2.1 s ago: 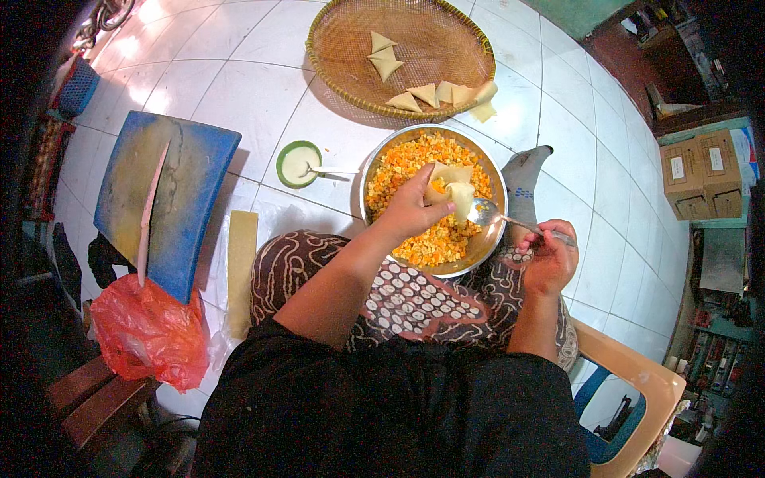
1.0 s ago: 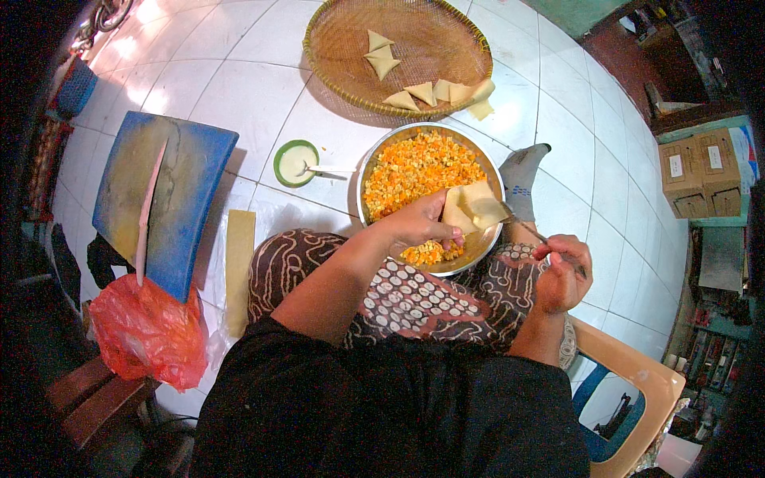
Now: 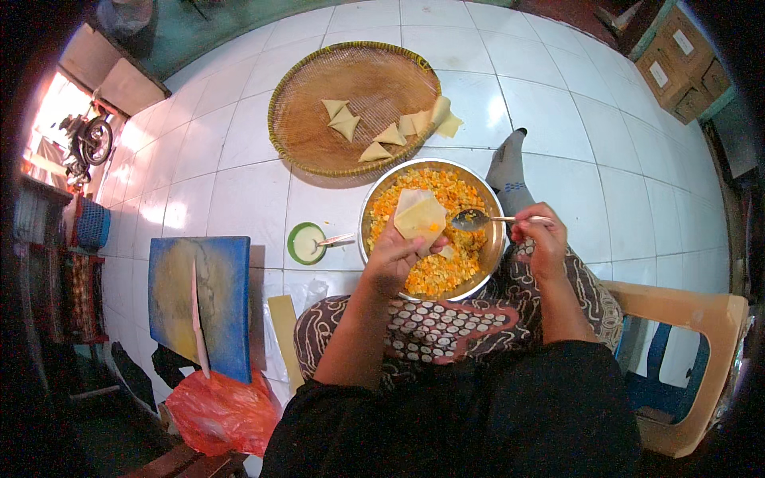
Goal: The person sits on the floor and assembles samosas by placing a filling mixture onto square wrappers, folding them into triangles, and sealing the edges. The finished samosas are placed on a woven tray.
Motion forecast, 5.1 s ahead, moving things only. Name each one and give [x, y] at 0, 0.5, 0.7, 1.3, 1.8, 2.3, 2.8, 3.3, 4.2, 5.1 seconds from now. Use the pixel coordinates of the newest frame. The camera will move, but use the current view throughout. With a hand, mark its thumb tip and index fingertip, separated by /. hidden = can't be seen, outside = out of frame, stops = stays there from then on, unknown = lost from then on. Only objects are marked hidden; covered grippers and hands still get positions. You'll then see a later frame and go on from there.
metal tablespoon: [493, 219] [487, 233] [487, 224] [480, 233] [488, 238] stops
torn pastry wrapper: [420, 216] [414, 206] [411, 213] [421, 204] [432, 190] [443, 195] [475, 233] [474, 230] [356, 82] [356, 82]
long pastry wrapper strip: [440, 111] [440, 111] [440, 111] [440, 111] [440, 111] [440, 111] [440, 111] [440, 111] [428, 117] [461, 91]
left hand: [422, 237]/[419, 202] [405, 218]/[414, 203] [399, 217]/[404, 195] [406, 221]/[407, 205] [417, 216]/[404, 185] [412, 213]/[406, 188] [450, 239]/[456, 229] [438, 238]/[420, 215] [365, 210]/[363, 195] [398, 203]/[417, 199]
right hand: [525, 222]/[522, 219] [497, 233]/[495, 227] [504, 234]/[503, 229] [488, 232]/[488, 221] [454, 240]/[454, 239] [468, 238]/[467, 218] [470, 234]/[465, 228] [454, 238]/[441, 219] [434, 109]/[431, 102] [490, 67]/[490, 68]

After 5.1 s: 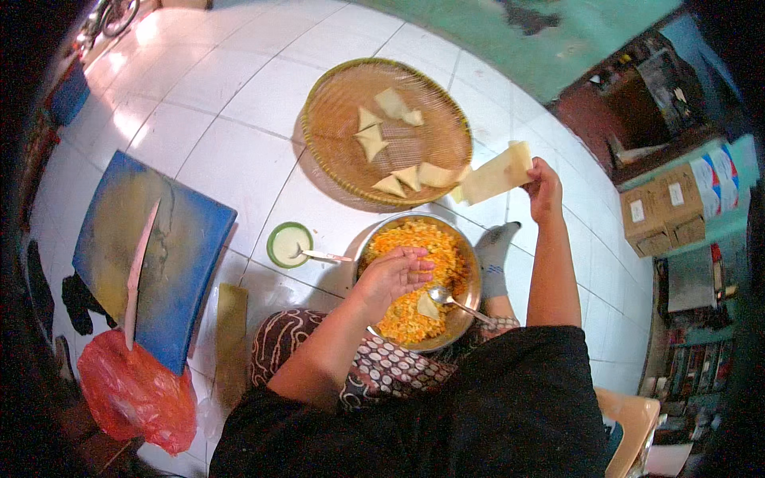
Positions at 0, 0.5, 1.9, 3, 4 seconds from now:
long pastry wrapper strip: [496, 174] [465, 378] [431, 423] [517, 467] [466, 452]
left hand: [412, 252]/[425, 253] [475, 353]/[488, 335] [436, 395]/[451, 369] outside/[502, 426] [456, 424]/[491, 400]
right hand: [531, 169]/[530, 169] [465, 438]/[467, 432] [422, 461]/[401, 451] [538, 455]/[537, 437] [455, 463]/[464, 461]

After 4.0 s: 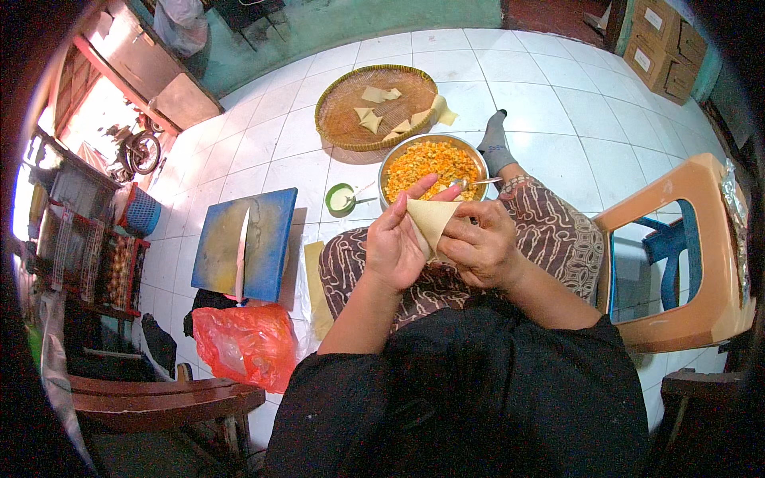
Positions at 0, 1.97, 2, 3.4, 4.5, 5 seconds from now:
metal tablespoon: [477, 183] [455, 199] [455, 200] [476, 186] [468, 176] [466, 202]
long pastry wrapper strip: [430, 222] [386, 143] stops
small pale food slice: hidden hidden hidden [448, 181] [434, 184] [432, 190]
left hand: [399, 189]/[436, 176] [387, 147]/[388, 136] stops
right hand: [450, 259]/[448, 245] [474, 210]/[473, 201] [473, 211]/[474, 203] [491, 187]/[497, 188] [497, 181]/[491, 176] [479, 207]/[488, 206]

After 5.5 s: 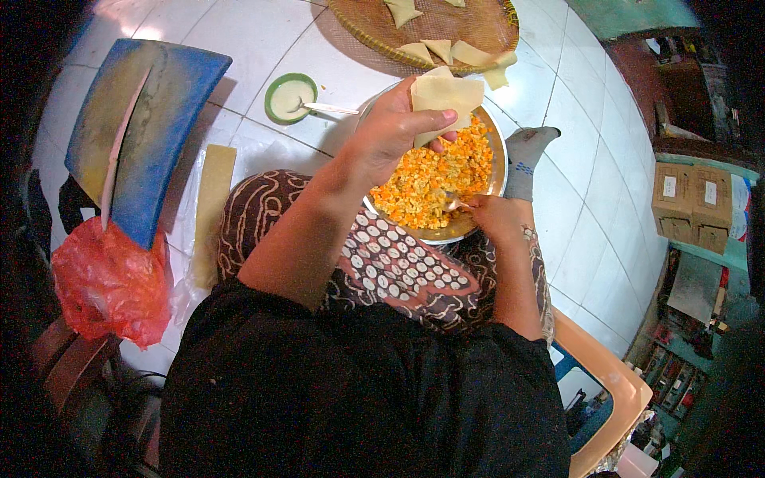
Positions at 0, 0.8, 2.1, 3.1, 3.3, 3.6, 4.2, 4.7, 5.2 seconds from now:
metal tablespoon: [461, 204] [464, 198] [458, 206] [457, 195] [466, 194] [507, 191] [528, 187] [529, 194] [548, 201]
long pastry wrapper strip: [446, 99] [445, 97] [449, 104] [463, 114] [459, 113] [458, 127] [475, 162] [480, 165] [479, 168]
left hand: [456, 115]/[451, 89] [455, 112]/[452, 84] [460, 122]/[460, 95] [464, 147]/[467, 108] [460, 147]/[460, 106] [449, 155]/[451, 107] [472, 194]/[480, 148] [475, 194]/[484, 153] [479, 200]/[483, 152]
right hand: [471, 206]/[472, 208] [488, 215]/[475, 200] [480, 215]/[475, 203] [481, 190]/[468, 189] [492, 188]/[478, 186] [539, 188]/[523, 184] [547, 218]/[536, 200] [543, 227]/[536, 206] [566, 247]/[561, 224]

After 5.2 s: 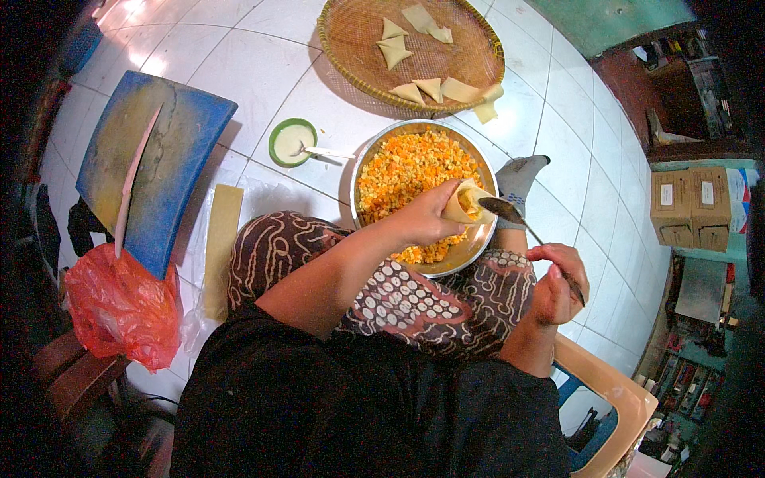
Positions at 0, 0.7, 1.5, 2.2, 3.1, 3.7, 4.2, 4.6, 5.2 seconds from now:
metal tablespoon: [530, 231] [519, 231] [468, 218] [487, 219] [526, 223] [514, 214] [499, 215] [463, 249] [463, 249]
long pastry wrapper strip: [467, 203] [468, 209] [446, 177] [449, 170] [463, 203] [463, 200] [450, 175] [460, 203] [467, 216]
left hand: [468, 233]/[471, 188] [472, 228]/[473, 195] [448, 176]/[448, 168] [447, 198]/[451, 163] [466, 231]/[476, 192] [474, 218]/[473, 198] [456, 184]/[457, 173] [464, 206]/[471, 200] [463, 230]/[471, 219]
right hand: [549, 272]/[544, 250] [540, 261]/[535, 241] [469, 224]/[470, 219] [513, 218]/[505, 217] [543, 248]/[538, 231] [546, 226]/[536, 219] [510, 226]/[506, 214] [467, 244]/[471, 212] [478, 249]/[479, 227]

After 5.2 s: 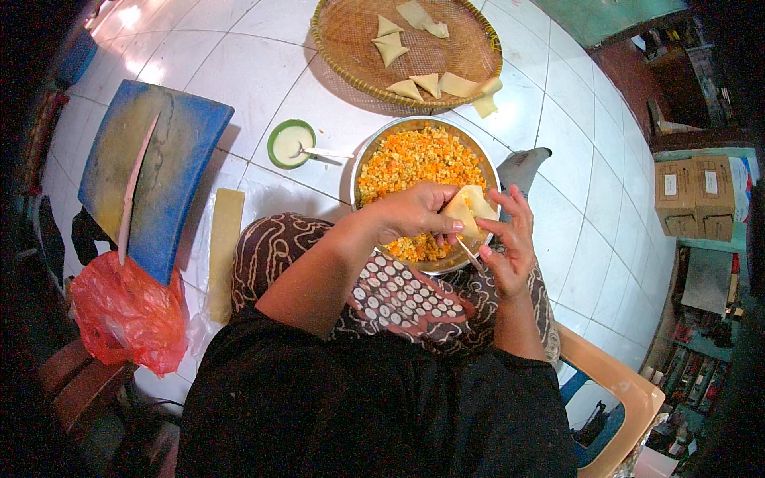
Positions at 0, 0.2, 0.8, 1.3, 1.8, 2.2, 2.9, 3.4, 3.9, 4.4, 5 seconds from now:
long pastry wrapper strip: [469, 213] [468, 220] [466, 213] [463, 221] [466, 208] [460, 185] [498, 221] [497, 222] [493, 234] [491, 234] [457, 225]
left hand: [465, 227]/[473, 216] [465, 238]/[473, 231] [469, 222]/[474, 216] [467, 220]/[473, 222] [471, 208]/[475, 208] [463, 181]/[467, 180] [492, 227]/[492, 216] [485, 209]/[493, 211] [461, 196]/[481, 206] [461, 188]/[484, 200] [468, 217]/[465, 227]
right hand: [480, 247]/[481, 223] [476, 250]/[479, 231] [491, 242]/[487, 221] [470, 254]/[467, 210] [477, 244]/[472, 210] [486, 240]/[484, 218] [499, 240]/[495, 203] [488, 233]/[492, 198] [476, 240]/[480, 209] [467, 243]/[472, 209] [460, 234]/[438, 219]

